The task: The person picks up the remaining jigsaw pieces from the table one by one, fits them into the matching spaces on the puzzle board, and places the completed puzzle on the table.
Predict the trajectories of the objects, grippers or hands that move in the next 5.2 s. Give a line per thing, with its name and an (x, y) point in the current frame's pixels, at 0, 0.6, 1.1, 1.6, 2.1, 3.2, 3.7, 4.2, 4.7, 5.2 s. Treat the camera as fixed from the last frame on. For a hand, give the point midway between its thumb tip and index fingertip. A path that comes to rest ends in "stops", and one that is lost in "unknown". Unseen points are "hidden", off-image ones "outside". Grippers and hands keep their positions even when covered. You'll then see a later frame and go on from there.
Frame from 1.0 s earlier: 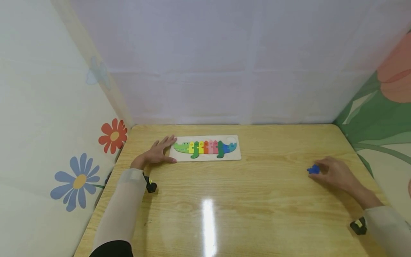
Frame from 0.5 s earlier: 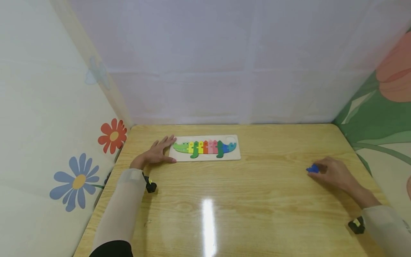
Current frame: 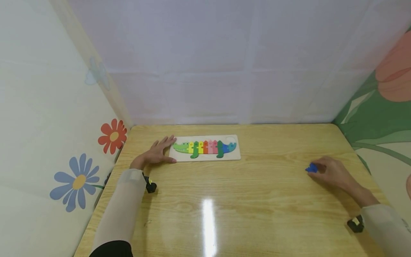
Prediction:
dark blue jigsaw piece: (312, 168) (310, 166) (306, 162) (299, 157) (289, 152) (271, 144) (263, 141) (256, 139) (250, 139) (246, 138)
right hand: (303, 169) (301, 168) (297, 164) (290, 158) (280, 153) (263, 146) (254, 142) (248, 141) (242, 140) (237, 140)

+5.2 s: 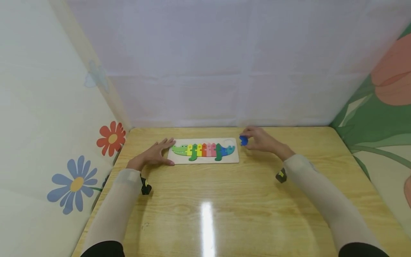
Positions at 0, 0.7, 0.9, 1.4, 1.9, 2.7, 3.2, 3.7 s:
dark blue jigsaw piece: (244, 141) (238, 141) (236, 141) (233, 140) (231, 142) stops
right hand: (236, 142) (229, 142) (228, 142) (225, 142) stops

